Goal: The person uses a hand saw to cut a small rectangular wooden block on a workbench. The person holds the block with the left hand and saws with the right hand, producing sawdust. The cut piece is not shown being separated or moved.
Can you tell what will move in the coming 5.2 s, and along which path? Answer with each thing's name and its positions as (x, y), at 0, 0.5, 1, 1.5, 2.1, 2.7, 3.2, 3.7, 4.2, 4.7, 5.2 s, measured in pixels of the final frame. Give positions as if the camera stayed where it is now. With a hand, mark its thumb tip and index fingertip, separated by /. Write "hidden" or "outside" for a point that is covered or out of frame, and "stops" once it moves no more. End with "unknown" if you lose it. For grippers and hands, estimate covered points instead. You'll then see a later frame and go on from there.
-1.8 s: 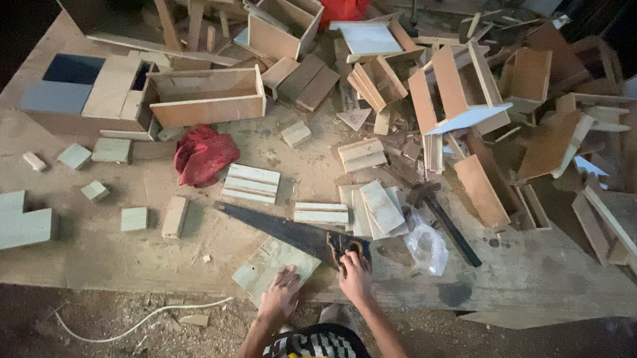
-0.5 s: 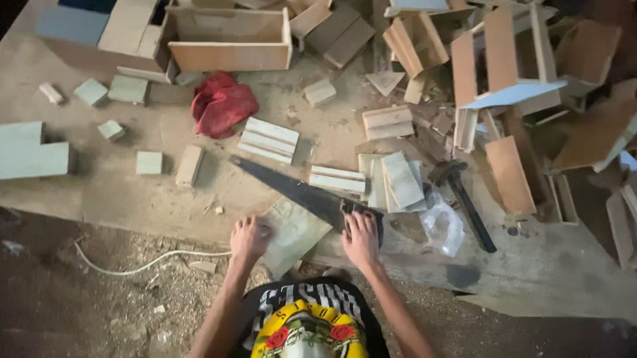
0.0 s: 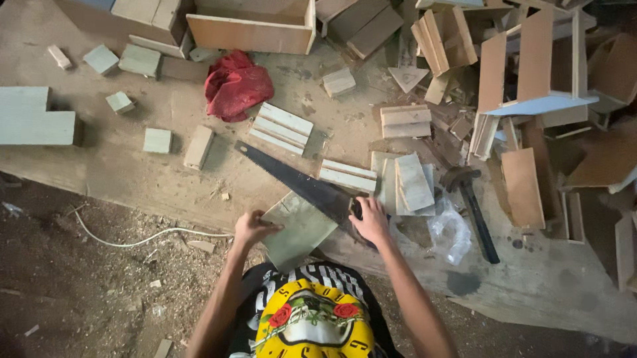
hand saw: (315, 191) (321, 194) (365, 191) (363, 177) (256, 189) (265, 195) (271, 197) (254, 185) (267, 193) (257, 193) (251, 198)
pale rectangular wooden board: (297, 230) (293, 226) (293, 191) (288, 204) (279, 201) (280, 202) (283, 205) (289, 202) (277, 198) stops
left hand: (279, 227)/(266, 216) (272, 219)/(262, 207) (263, 221)/(260, 198) (266, 225)/(258, 212) (257, 224)/(249, 211) (253, 222)/(247, 205) (260, 225)/(255, 208) (266, 224)/(262, 207) (254, 218)/(248, 203) (256, 214)/(249, 206) (251, 216)/(248, 210)
right hand: (350, 217)/(358, 198) (349, 225)/(358, 203) (365, 224)/(377, 213) (368, 239)/(375, 230) (313, 243)/(307, 208) (315, 243)/(322, 224) (313, 238)/(321, 225) (304, 229)/(314, 219) (319, 240)/(326, 225) (318, 242)/(314, 216) (305, 241)/(299, 211)

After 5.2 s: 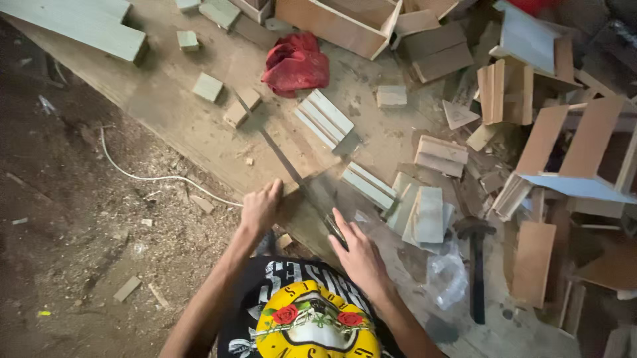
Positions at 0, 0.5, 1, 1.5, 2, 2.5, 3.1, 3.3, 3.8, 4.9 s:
hand saw: (293, 174) (283, 159) (296, 182) (284, 166) (298, 182) (298, 185) (369, 169) (359, 173) (300, 153) (307, 164)
pale rectangular wooden board: (308, 187) (304, 180) (307, 187) (302, 181) (303, 183) (308, 185) (290, 177) (288, 171) (299, 177) (306, 176)
left hand: (276, 192)/(275, 184) (274, 190)/(270, 184) (271, 190)/(272, 182) (272, 186)/(268, 182) (269, 188)/(266, 186) (285, 202)/(275, 197) (269, 179)/(263, 176) (267, 173)/(258, 169) (282, 182)/(277, 167) (278, 184)/(282, 173)
right hand: (329, 234)/(332, 203) (322, 226)/(327, 197) (321, 230)/(326, 199) (321, 229)/(326, 200) (337, 248)/(340, 216) (346, 260)/(348, 223) (375, 236)/(369, 217) (361, 234)/(369, 215) (324, 217)/(325, 179) (328, 230)/(329, 191)

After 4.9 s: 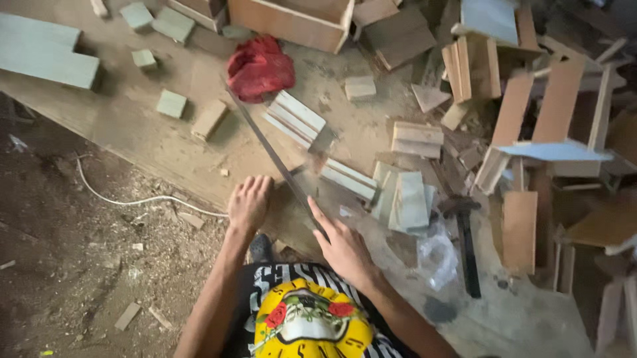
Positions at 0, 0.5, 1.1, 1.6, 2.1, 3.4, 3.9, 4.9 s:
hand saw: (283, 170) (297, 142) (258, 157) (258, 156) (263, 160) (260, 167) (270, 175) (262, 165)
pale rectangular wooden board: (288, 181) (285, 183) (274, 188) (278, 188) (279, 187) (280, 183) (281, 179) (291, 182)
left hand: (261, 193)/(264, 181) (267, 191)/(267, 187) (249, 197)/(242, 185) (250, 198)/(245, 185) (252, 199)/(245, 187) (249, 193)/(247, 183) (246, 190)/(250, 184) (265, 188)/(260, 185)
right hand: (312, 233)/(308, 194) (322, 221)/(332, 197) (303, 227)/(300, 192) (298, 226)/(294, 189) (299, 226)/(295, 190) (303, 226)/(294, 194) (304, 224)/(296, 192) (308, 220)/(298, 191)

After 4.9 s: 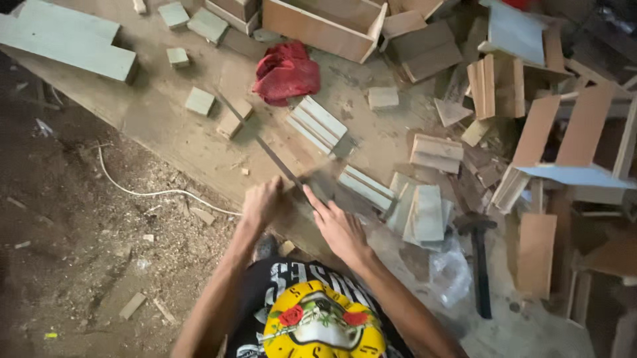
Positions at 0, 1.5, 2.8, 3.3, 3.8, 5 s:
hand saw: (280, 164) (275, 166) (279, 160) (294, 175) (280, 161) (290, 156)
pale rectangular wooden board: (305, 183) (299, 181) (305, 181) (307, 179) (308, 179) (316, 176)
left hand: (279, 188)/(274, 184) (273, 190)/(269, 185) (281, 189)/(279, 183) (280, 190)/(279, 185) (281, 188)/(280, 183) (290, 197)/(285, 188)

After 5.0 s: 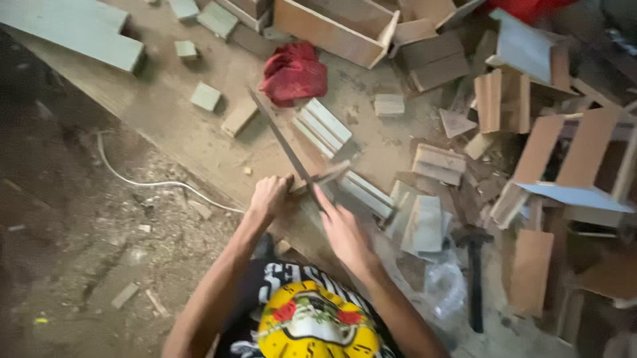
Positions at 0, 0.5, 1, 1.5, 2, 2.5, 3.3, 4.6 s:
hand saw: (294, 159) (300, 179) (294, 167) (301, 174) (300, 180) (303, 167) (297, 162) (294, 170)
right hand: (321, 220)/(317, 190) (325, 223)/(319, 193) (321, 220)/(317, 190) (325, 229)/(322, 197) (326, 230)/(322, 197) (336, 226)/(334, 195) (329, 218)/(325, 193) (323, 224)/(320, 196)

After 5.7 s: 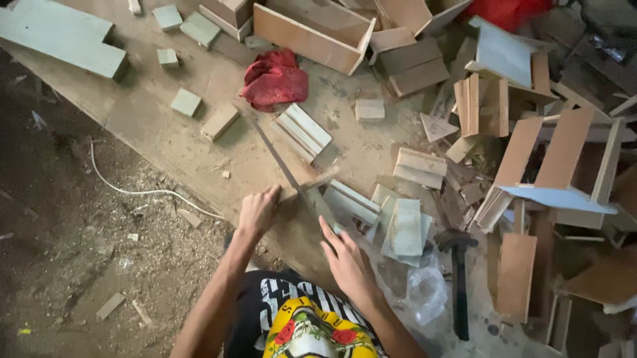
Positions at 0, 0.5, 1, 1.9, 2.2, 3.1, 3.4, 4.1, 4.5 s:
left hand: (278, 197)/(275, 191) (276, 196)/(279, 188) (281, 191)/(278, 183) (278, 205)/(282, 190) (279, 197)/(280, 188) (280, 196)/(279, 190) (286, 210)/(285, 200) (281, 200)/(283, 189) (281, 200)/(282, 188)
right hand: (321, 240)/(319, 211) (320, 235)/(318, 206) (325, 239)/(323, 209) (328, 249)/(327, 221) (324, 241)/(324, 212) (321, 235)/(321, 208) (314, 229)/(315, 201) (319, 230)/(318, 202) (322, 230)/(320, 202)

